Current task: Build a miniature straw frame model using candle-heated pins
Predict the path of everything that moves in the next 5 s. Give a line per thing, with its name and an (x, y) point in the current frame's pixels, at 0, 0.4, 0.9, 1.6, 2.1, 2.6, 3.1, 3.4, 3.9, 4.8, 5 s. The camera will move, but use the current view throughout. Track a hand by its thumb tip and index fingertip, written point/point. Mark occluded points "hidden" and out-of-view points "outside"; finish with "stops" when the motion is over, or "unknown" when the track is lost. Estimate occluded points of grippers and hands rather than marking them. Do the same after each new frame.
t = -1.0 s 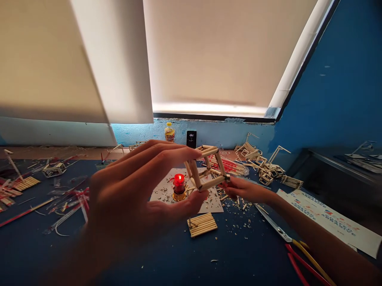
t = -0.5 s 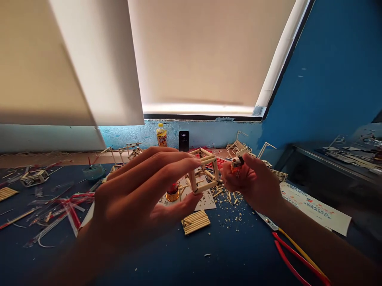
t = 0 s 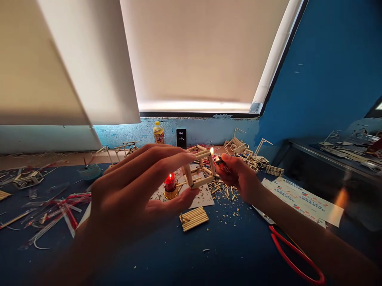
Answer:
small wooden stick cube frame: (199, 167) (199, 166) (202, 167) (204, 159) (174, 148) (170, 149) (163, 152) (160, 153) (160, 153) (181, 188) (204, 190)
orange lighter: (221, 164) (219, 169) (216, 168) (213, 165) hidden hidden hidden hidden hidden hidden hidden
right hand: (222, 154)/(229, 173) (218, 159)/(232, 181) (211, 159)/(228, 179) (210, 154)/(230, 174) (211, 181)/(210, 181) (205, 181)/(203, 178) (205, 178)/(203, 178) (205, 179)/(203, 178) (206, 180)/(206, 178) (187, 230)/(173, 145) (197, 241)/(190, 139)

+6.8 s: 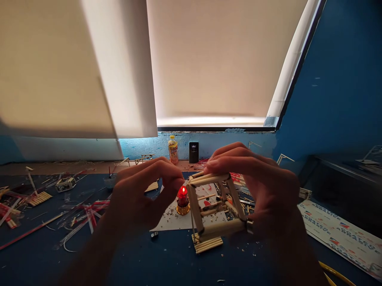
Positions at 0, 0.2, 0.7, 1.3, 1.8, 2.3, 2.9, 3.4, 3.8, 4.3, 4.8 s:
small wooden stick cube frame: (217, 205) (233, 195) (293, 171) (243, 282) outside (253, 244) stops
wooden stick stand with slatted base and arm: (208, 242) (208, 242) (208, 242) (208, 242) (208, 242) (208, 242) (208, 242) (221, 207) (211, 200) (217, 195) (220, 202)
left hand: (181, 183)/(185, 185) (176, 178)/(180, 185) (171, 172)/(173, 179) (211, 211)/(203, 219) (233, 249)/(227, 269) (226, 235)/(218, 254) (202, 245)/(196, 224) (206, 247)/(204, 232) (209, 240)/(208, 236) (214, 220)/(214, 224) (214, 228)/(214, 227)
right hand: (224, 243)/(211, 166) (237, 240)/(230, 155) (330, 207)/(289, 137) outside/(234, 243) outside/(226, 246) (241, 250)/(244, 269) (230, 238)/(236, 252) (226, 233)/(227, 241) (221, 235)/(222, 242) (218, 232)/(220, 240) (218, 223)/(222, 232)

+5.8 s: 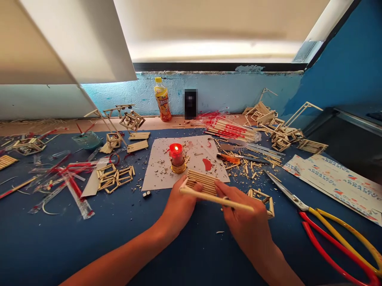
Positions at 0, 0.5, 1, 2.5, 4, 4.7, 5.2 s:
wooden stick stand with slatted base and arm: (202, 184) (197, 184) (199, 185) (191, 191) (206, 188) (202, 189) (203, 189)
left hand: (207, 183)/(207, 177) (205, 184)/(205, 176) (206, 184)/(203, 178) (204, 184)/(202, 187) (209, 187)/(207, 186) (211, 186)/(207, 184) (212, 189)/(205, 186)
right hand: (221, 192)/(213, 184) (217, 192)/(211, 191) (217, 190)/(212, 189) (216, 197)/(212, 191) (218, 197)/(212, 198) (216, 197)/(212, 196) (217, 198)/(211, 200)

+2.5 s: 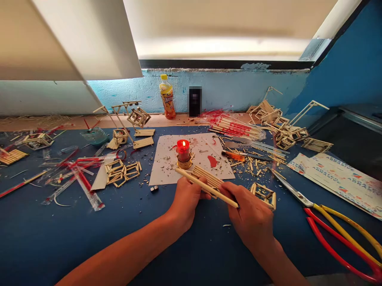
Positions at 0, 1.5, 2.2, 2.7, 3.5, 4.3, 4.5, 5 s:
left hand: (211, 178)/(209, 181) (216, 181)/(213, 180) (218, 180)/(213, 179) (219, 183)/(212, 181) (216, 181)/(212, 182) (216, 180)/(212, 178) (213, 180)/(211, 179) (213, 178)/(210, 178)
right hand: (223, 190)/(219, 184) (224, 191)/(219, 192) (223, 191)/(218, 190) (223, 192)/(217, 194) (221, 192)/(217, 196) (223, 192)/(220, 185) (226, 191)/(220, 192) (230, 193)/(221, 176)

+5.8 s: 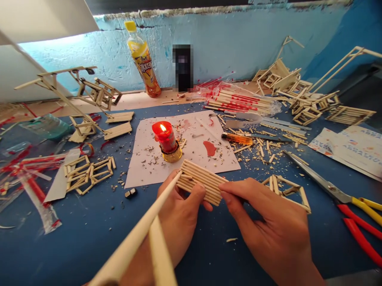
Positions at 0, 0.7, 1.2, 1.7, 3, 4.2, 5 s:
left hand: (213, 178)/(207, 186) (214, 181)/(205, 182) (215, 183)/(207, 182) (214, 183)/(210, 183) (212, 182)/(207, 182) (214, 189)/(212, 185) (207, 183)/(207, 182)
right hand: (227, 194)/(220, 193) (225, 193)/(221, 198) (225, 196)/(222, 203) (224, 195)/(221, 203) (229, 194)/(223, 186) (227, 190)/(224, 174) (232, 188)/(219, 168)

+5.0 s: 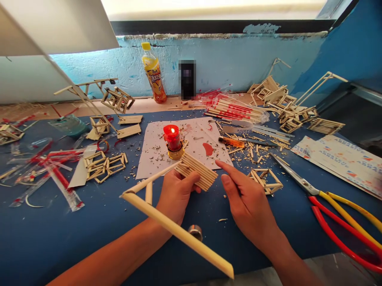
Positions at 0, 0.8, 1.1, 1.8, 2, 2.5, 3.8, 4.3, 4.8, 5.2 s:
wooden stick stand with slatted base and arm: (196, 172) (197, 171) (196, 173) (197, 175) (197, 174) (197, 174) (206, 173) (208, 170) (219, 168) (235, 174)
left hand: (205, 173)/(205, 173) (204, 175)/(204, 178) (204, 177)/(204, 177) (206, 178)/(207, 176) (207, 177)/(207, 180) (209, 176)/(207, 181) (216, 178)/(218, 176) (217, 179)/(216, 172) (223, 192)/(220, 174) (220, 190)/(222, 176)
right hand: (224, 177)/(214, 162) (215, 183)/(210, 183) (216, 185)/(213, 186) (213, 184)/(210, 183) (214, 183)/(210, 182) (211, 183)/(208, 182) (217, 179)/(212, 177) (221, 179)/(217, 175) (223, 186)/(221, 169) (225, 190)/(225, 183)

